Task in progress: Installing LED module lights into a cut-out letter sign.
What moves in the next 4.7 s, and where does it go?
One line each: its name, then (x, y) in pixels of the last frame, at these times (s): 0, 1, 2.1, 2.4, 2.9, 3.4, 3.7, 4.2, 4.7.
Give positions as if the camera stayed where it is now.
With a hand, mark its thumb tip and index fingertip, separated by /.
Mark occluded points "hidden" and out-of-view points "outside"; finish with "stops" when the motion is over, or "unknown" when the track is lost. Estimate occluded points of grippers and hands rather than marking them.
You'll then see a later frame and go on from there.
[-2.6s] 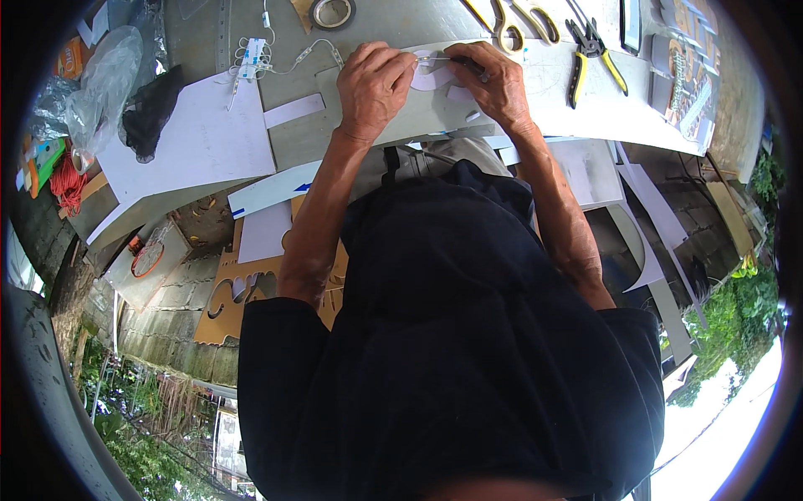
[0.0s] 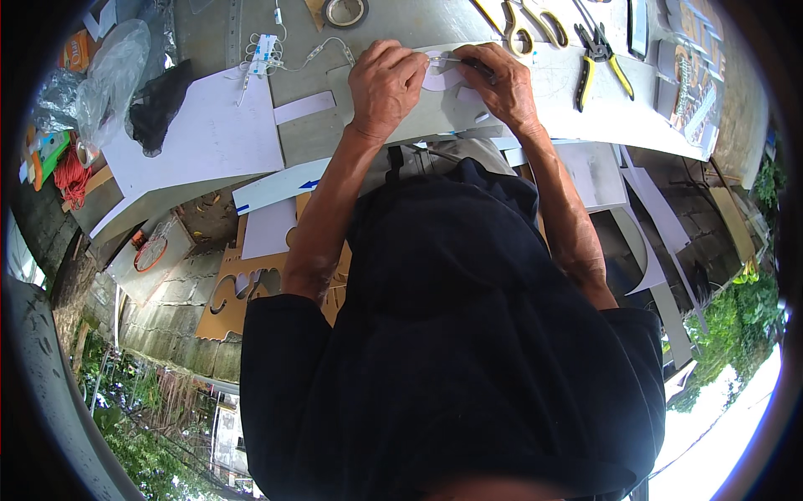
white cut-out letter S: (444, 74) (436, 73) (435, 74) (432, 72) (430, 72) (442, 68) (442, 48) (435, 49) (429, 52)
wired string of white LED modules: (434, 60) (429, 58) (427, 60) (424, 51) (416, 59) (385, 66) (403, 41) (399, 39) (412, 47)
left hand: (424, 63)/(424, 59) (425, 66)/(423, 53) (423, 67)/(421, 60) (417, 58)/(418, 46) (402, 48)/(401, 39) unknown
right hand: (462, 69)/(459, 53) (455, 81)/(437, 57) (453, 79)/(435, 58) (451, 79)/(436, 59) (447, 83)/(429, 58) (442, 88)/(447, 41) (435, 64)/(451, 23) (450, 81)/(443, 59) (433, 53)/(428, 50)

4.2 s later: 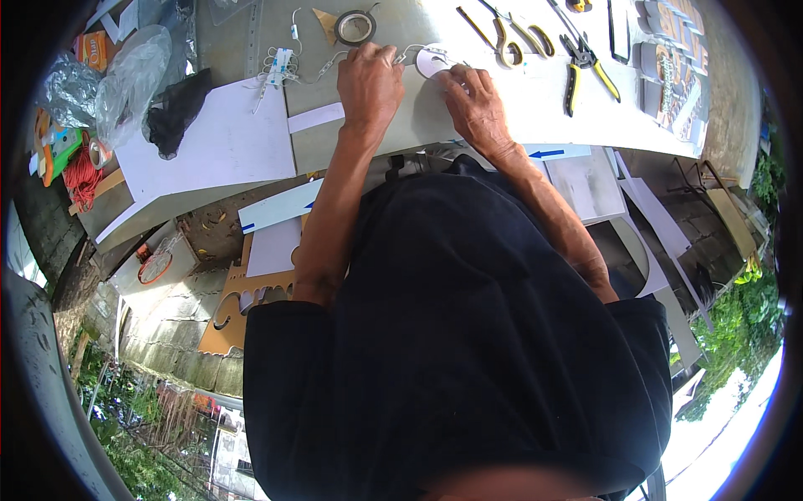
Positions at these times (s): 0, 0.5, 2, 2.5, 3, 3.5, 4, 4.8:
white cut-out letter S: (435, 65) (430, 68) (430, 68) (430, 72) (436, 85) (449, 92) stops
wired string of white LED modules: (403, 56) (415, 64) (426, 74) (406, 65) (419, 55) (442, 64) (450, 66) (446, 77)
left hand: (401, 65)/(394, 49) (411, 72)/(408, 70) (426, 72)/(422, 72) (411, 71)/(400, 70) (414, 62)/(408, 54) (434, 71)/(429, 67) stops
right hand: (449, 95)/(442, 75) (434, 69)/(429, 66) (423, 81)/(434, 74) (433, 57)/(415, 35) (443, 65)/(449, 52) (455, 67)/(471, 69) (465, 62)/(455, 49) (450, 67)/(442, 58)

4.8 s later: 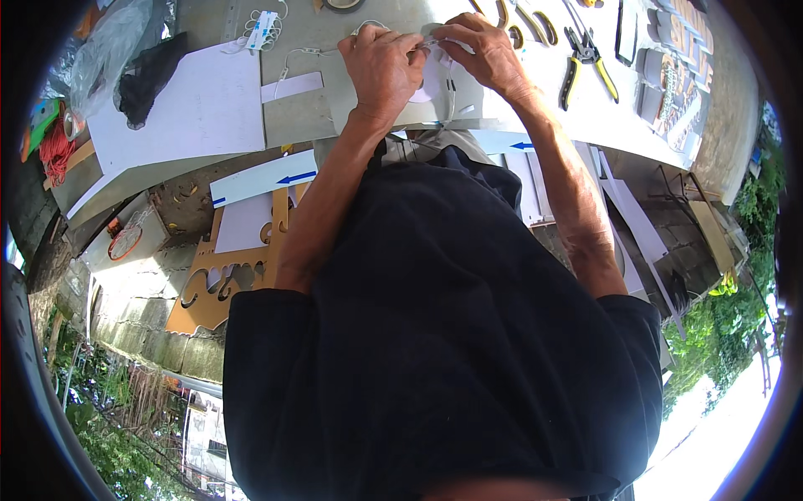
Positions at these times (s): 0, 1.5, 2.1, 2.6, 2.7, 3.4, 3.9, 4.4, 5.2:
wired string of white LED modules: (437, 54) (438, 50) (437, 49) (438, 49) (437, 49) (436, 48) (434, 49) (416, 41) (389, 43)
left hand: (421, 52)/(420, 41) (424, 52)/(423, 47) (425, 53)/(423, 47) (425, 54)/(423, 47) (426, 53)/(424, 48) (423, 52)/(421, 44) (428, 55)/(423, 45) (388, 50)/(389, 18) (373, 47)/(364, 31)

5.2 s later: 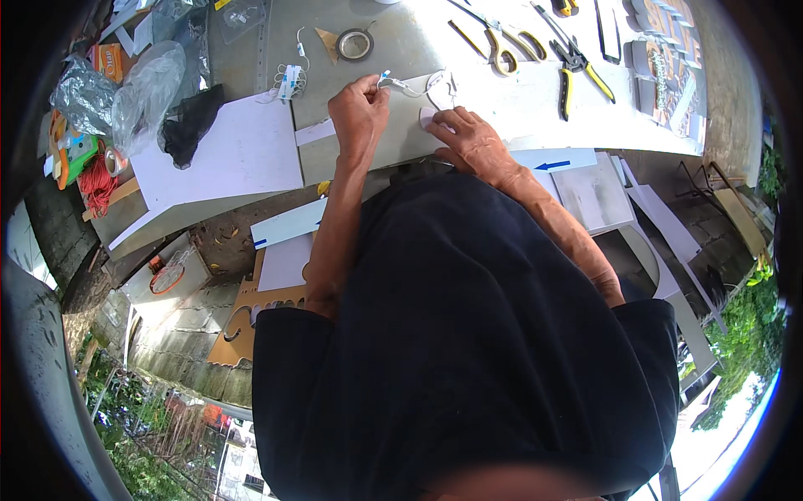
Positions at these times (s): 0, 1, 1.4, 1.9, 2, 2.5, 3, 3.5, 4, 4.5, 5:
white cut-out letter S: (438, 100) (443, 86) (443, 86) (443, 86) (443, 86) (443, 86) (443, 86) (443, 86) (446, 84) (428, 93) (450, 108)
wired string of white LED modules: (400, 85) (424, 100) (429, 101) (425, 96) (423, 92) (426, 97) (433, 102) (434, 96) (419, 80) (408, 77) (432, 94)
left hand: (387, 91)/(377, 77) (421, 123)/(423, 107) (417, 112)/(422, 99) (435, 105)/(426, 90) (424, 102)/(414, 89) (417, 102)/(424, 111) (426, 107)/(433, 116) (424, 105)/(435, 114) (415, 88)/(412, 87) (404, 78)/(395, 77) (429, 99)/(420, 99)
right hand: (440, 147)/(432, 124) (427, 102)/(426, 109) (433, 96)/(432, 105) (434, 103)/(430, 105) (444, 105)/(441, 98) (439, 101)/(437, 98) (435, 97)/(435, 107) (493, 73)/(486, 66) (469, 68)/(453, 49) (446, 99)/(458, 74) (459, 103)/(450, 79)

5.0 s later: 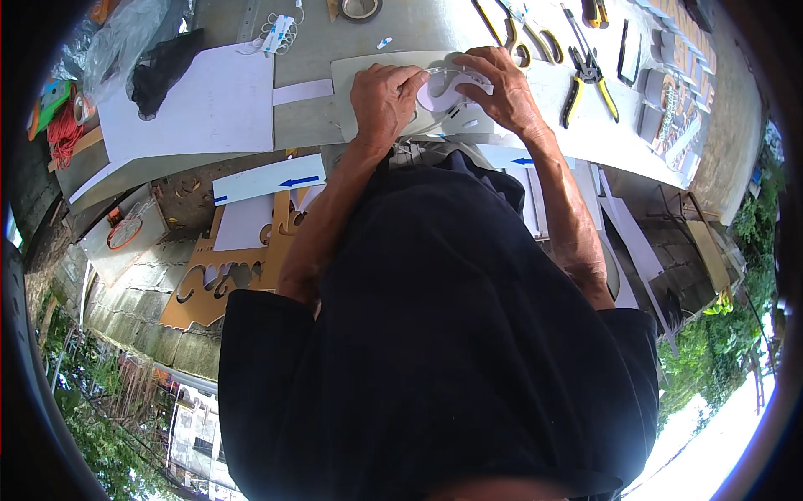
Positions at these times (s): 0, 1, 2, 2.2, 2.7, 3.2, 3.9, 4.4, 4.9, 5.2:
wired string of white LED modules: (433, 71) (444, 78) (445, 84) (448, 87) stops
left hand: (428, 76)/(419, 74) (438, 84)/(435, 76) (438, 91)/(439, 81) stops
right hand: (460, 86)/(455, 59) (459, 90)/(454, 67) (461, 95)/(460, 81) (460, 100)/(462, 85) (460, 100)/(465, 88) stops

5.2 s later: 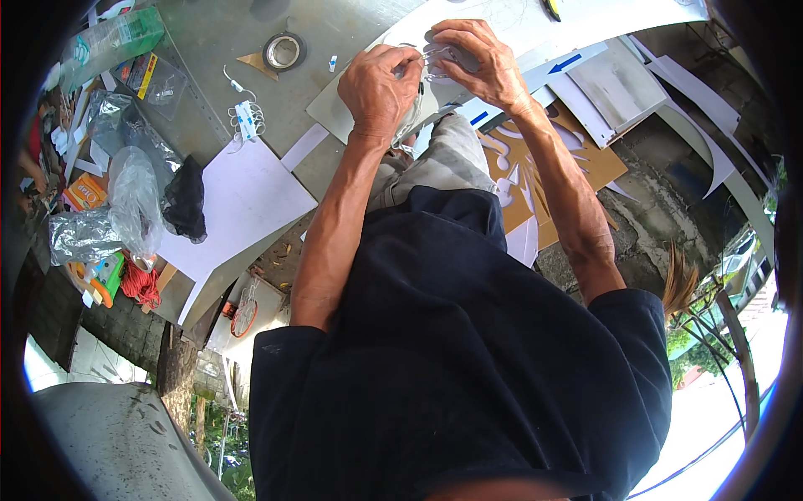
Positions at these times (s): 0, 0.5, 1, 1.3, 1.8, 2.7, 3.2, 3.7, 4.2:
white cut-out letter S: (435, 61) (433, 63) (433, 63) (433, 62) (436, 61) (437, 48) (429, 49) (425, 47) (428, 42)
wired string of white LED modules: (427, 60) (426, 61) (425, 62) (426, 62) (427, 62) (430, 65) (417, 82) (424, 66) (426, 61)
left hand: (419, 61)/(415, 57) (417, 62)/(414, 57) (417, 65)/(414, 58) (418, 64)/(414, 59) (418, 61)/(415, 56) (426, 55)/(413, 52) (407, 89)/(389, 91) (425, 89)/(414, 83) (420, 77)/(413, 66)
right hand: (443, 63)/(436, 42) (442, 62)/(436, 48) (440, 60)/(438, 50) (441, 60)/(438, 51) (441, 57)/(437, 50) (433, 46)/(440, 23) (453, 54)/(459, 34) (447, 34)/(433, 20) (437, 26)/(420, 16)

